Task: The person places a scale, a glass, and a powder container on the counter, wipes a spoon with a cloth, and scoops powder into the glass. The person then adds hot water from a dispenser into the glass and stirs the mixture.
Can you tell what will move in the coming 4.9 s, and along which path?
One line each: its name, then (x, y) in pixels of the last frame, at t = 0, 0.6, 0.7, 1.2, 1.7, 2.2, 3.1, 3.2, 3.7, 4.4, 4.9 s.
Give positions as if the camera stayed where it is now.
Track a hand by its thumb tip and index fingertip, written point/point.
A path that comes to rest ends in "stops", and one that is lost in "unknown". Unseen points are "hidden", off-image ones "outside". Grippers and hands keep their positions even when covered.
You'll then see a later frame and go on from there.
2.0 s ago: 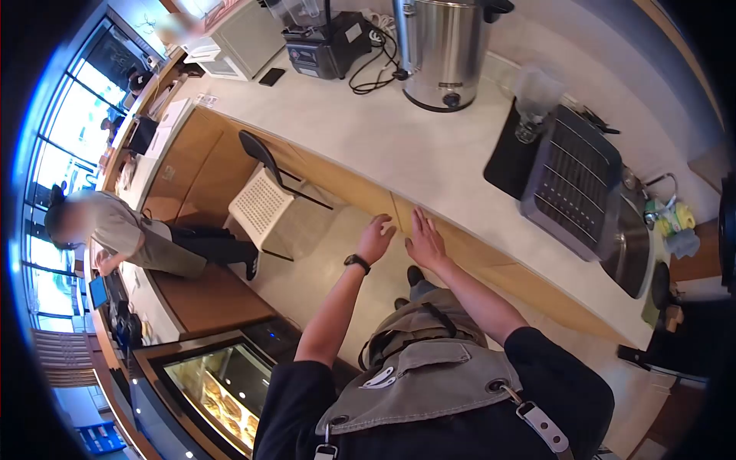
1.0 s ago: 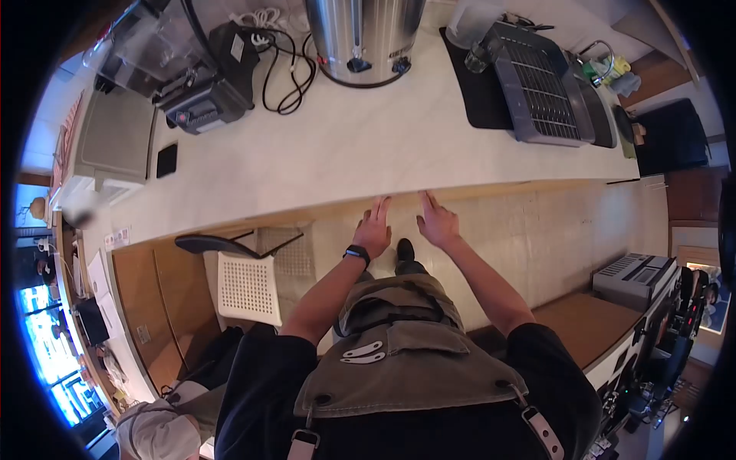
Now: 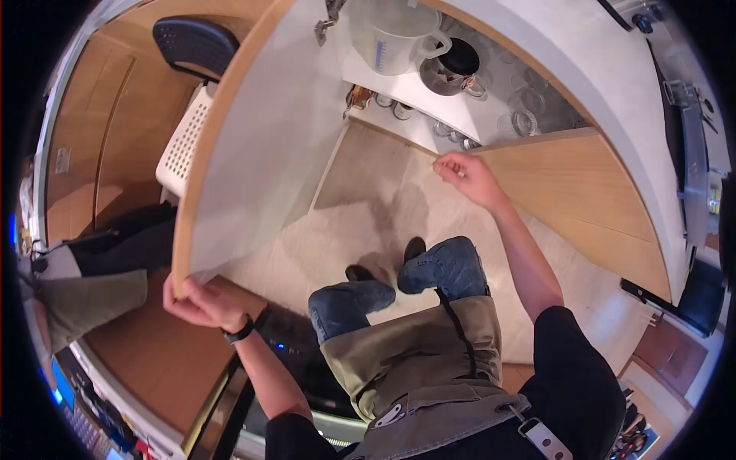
clear drinking glass: hidden hidden hidden (505, 25) (499, 149) (686, 301) hidden hidden hidden hidden hidden
left-hinged wooden cabinet door: (259, 149) (217, 112) (213, 112) (225, 110) (249, 116) (339, 141) hidden hidden hidden hidden hidden
left hand: (184, 283)/(172, 277) (161, 286)/(148, 275) (161, 288)/(149, 274) (161, 286)/(151, 272) (174, 292)/(166, 275) (473, 277)/(448, 273) outside unknown
right hand: (439, 170)/(441, 170) (456, 18)/(470, 3) (451, 25)/(467, 8) (480, 22)/(502, 3) (521, 183)/(524, 158) (665, 355)/(659, 272) unknown

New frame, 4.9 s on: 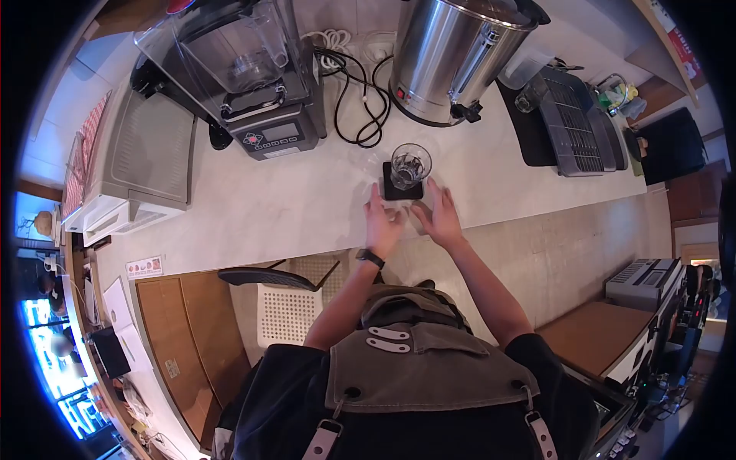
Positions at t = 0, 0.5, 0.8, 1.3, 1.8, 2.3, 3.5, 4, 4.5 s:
left hand: (401, 213)/(375, 185) (380, 259)/(373, 248) (390, 260)/(381, 250) (398, 261)/(389, 249) (407, 207)/(375, 176) (426, 197)/(380, 171) (425, 198)/(381, 176) (424, 198)/(381, 175) (432, 248)/(420, 230)
right hand: (411, 206)/(429, 175) (420, 212)/(420, 192) (421, 211)/(420, 191) (421, 211)/(421, 193) (422, 162)/(419, 156) (401, 157)/(392, 153) (406, 158)/(394, 152) (405, 154)/(392, 149) (530, 254)/(531, 245)

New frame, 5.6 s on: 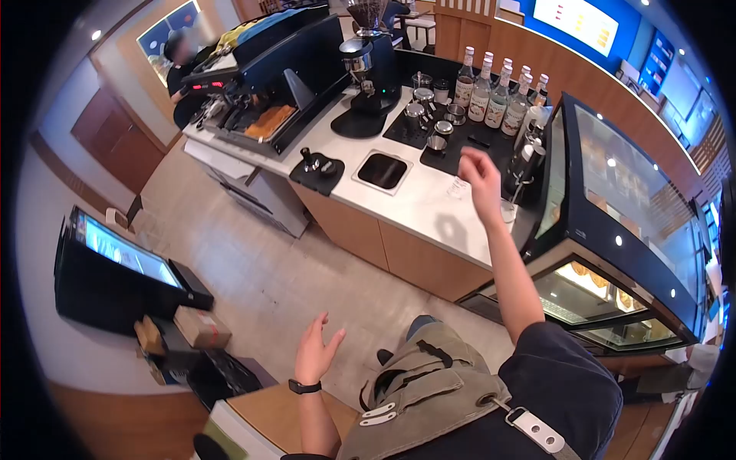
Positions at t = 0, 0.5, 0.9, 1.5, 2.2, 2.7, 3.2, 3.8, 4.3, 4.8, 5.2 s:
amber syrup bottle: (465, 83) (457, 78) (457, 76) (425, 17) outside hidden hidden hidden hidden hidden hidden
right-hinged wooden cabinet door: outside outside outside outside outside outside outside hidden hidden (455, 446) (442, 432)
left hand: (343, 334)/(325, 316) (329, 328)/(326, 334) (329, 328)/(330, 333) (329, 319)/(327, 322) (449, 459)/outside outside unknown
right hand: (463, 161)/(461, 153) (459, 60)/(476, 61) (464, 58)/(474, 56) outside outside unknown

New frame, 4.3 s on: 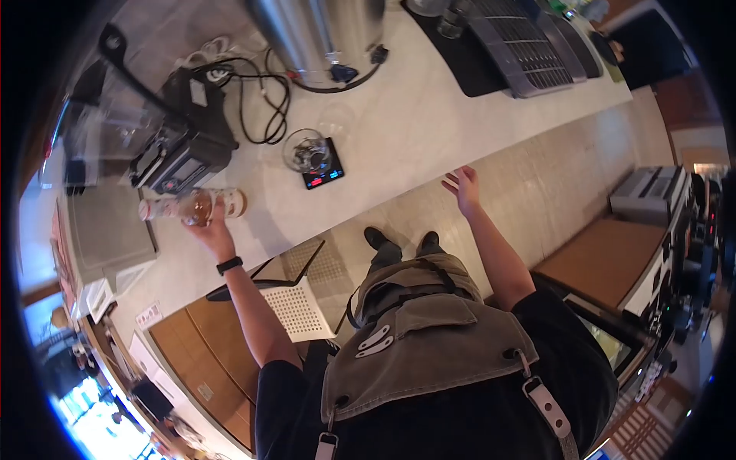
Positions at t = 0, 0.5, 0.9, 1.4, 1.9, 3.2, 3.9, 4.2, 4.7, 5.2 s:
brown powder container: hidden hidden hidden (448, 155) (447, 148) (452, 259) (407, 222) (427, 179) (484, 103) (486, 89)
translucent round plastic lid: hidden hidden hidden hidden hidden (435, 262) (392, 227) (429, 173) (483, 99) (484, 83)
right-hinged wooden cabinet door: hidden (476, 193) (499, 194) (524, 187) (533, 187) (466, 182) hidden hidden hidden hidden
left hand: (219, 198)/(190, 199) (389, 254)/(378, 248) (458, 219)/(455, 218) (454, 157)/(448, 150) (457, 144)/(452, 138) (454, 280)/(438, 244) (419, 255)/(390, 196) (447, 204)/(427, 143) (499, 120)/(495, 80) (503, 108)/(507, 99)
right hand: (456, 166)/(459, 166) (495, 219)/(503, 209) (555, 232)/(554, 229) (567, 224)/(569, 219) (564, 220)/(564, 224) (478, 224)/(468, 218) (443, 172)/(430, 164) (441, 171)/(419, 171) (474, 137)/(477, 88) (478, 124)/(465, 81)

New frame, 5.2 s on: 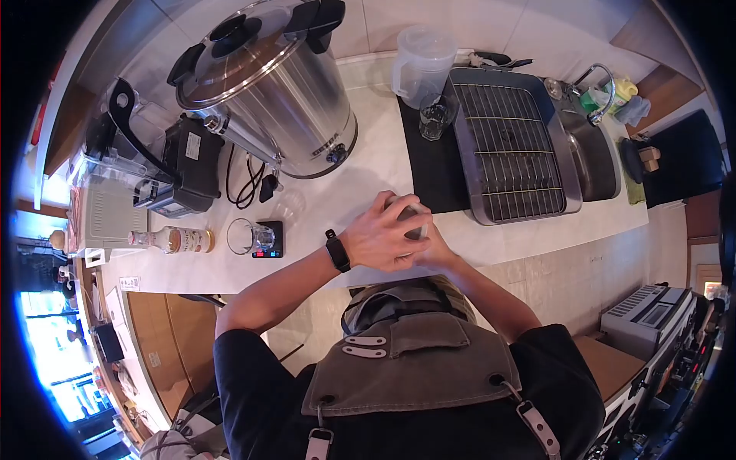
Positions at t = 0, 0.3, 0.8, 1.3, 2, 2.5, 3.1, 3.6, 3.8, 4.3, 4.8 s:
brown powder container: (407, 224) (404, 222) (392, 215) (392, 215) (386, 227) stops
translucent round plastic lid: (405, 219) (403, 216) (393, 210) (392, 212) (329, 214) (339, 228) stops
long metal spoon: hidden hidden hidden hidden hidden hidden (510, 52) (521, 48) (539, 45) (584, 77) (583, 151)
left hand: (410, 253)/(417, 245) (413, 251)/(419, 238) (403, 240)/(402, 228) (403, 242)/(404, 228) (304, 211)/(312, 207) (324, 235)/(313, 229) (337, 241)/(327, 232) (339, 245)/(329, 235) (336, 245)/(326, 234) (313, 230)/(311, 218) (434, 297)/(441, 287)
right hand: (395, 255)/(394, 208) (392, 255)/(398, 208) (380, 250)/(408, 197) (378, 252)/(409, 198) (448, 224)/(454, 204) (501, 63)/(505, 68) (509, 51)/(509, 54) (531, 45)/(527, 45) (554, 41)/(549, 41) (596, 54)/(585, 57) (596, 139)/(578, 128)

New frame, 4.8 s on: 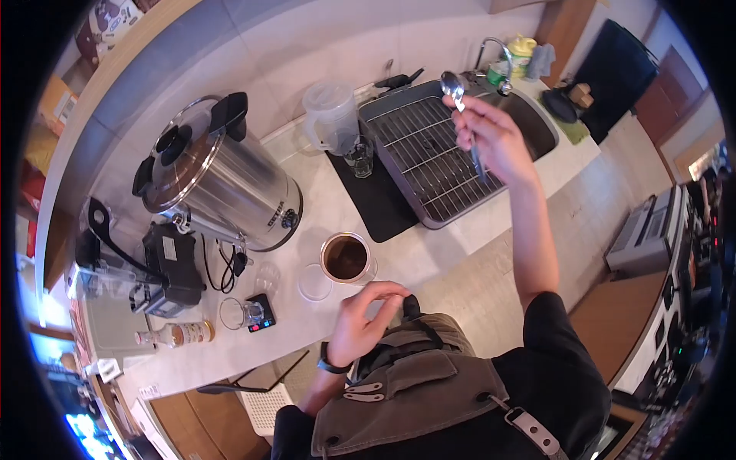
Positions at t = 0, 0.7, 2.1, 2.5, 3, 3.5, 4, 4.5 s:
long metal spoon: (465, 121) (593, 316) (658, 317) (687, 306) (685, 277) (679, 241) (666, 199) (631, 173)
pale green cloth: hidden hidden (720, 261) hidden (704, 248) (684, 235) (665, 217) (633, 194)
left hand: (394, 299)/(397, 289) (589, 294)/(587, 286) unknown
right hand: (470, 104)/(452, 105) (589, 325)/(582, 318) (660, 311)/(654, 311) (687, 302)/(684, 301) (698, 252)/(697, 251) (681, 242)/(678, 240) (663, 228)/(658, 229) (638, 208)/(641, 196)

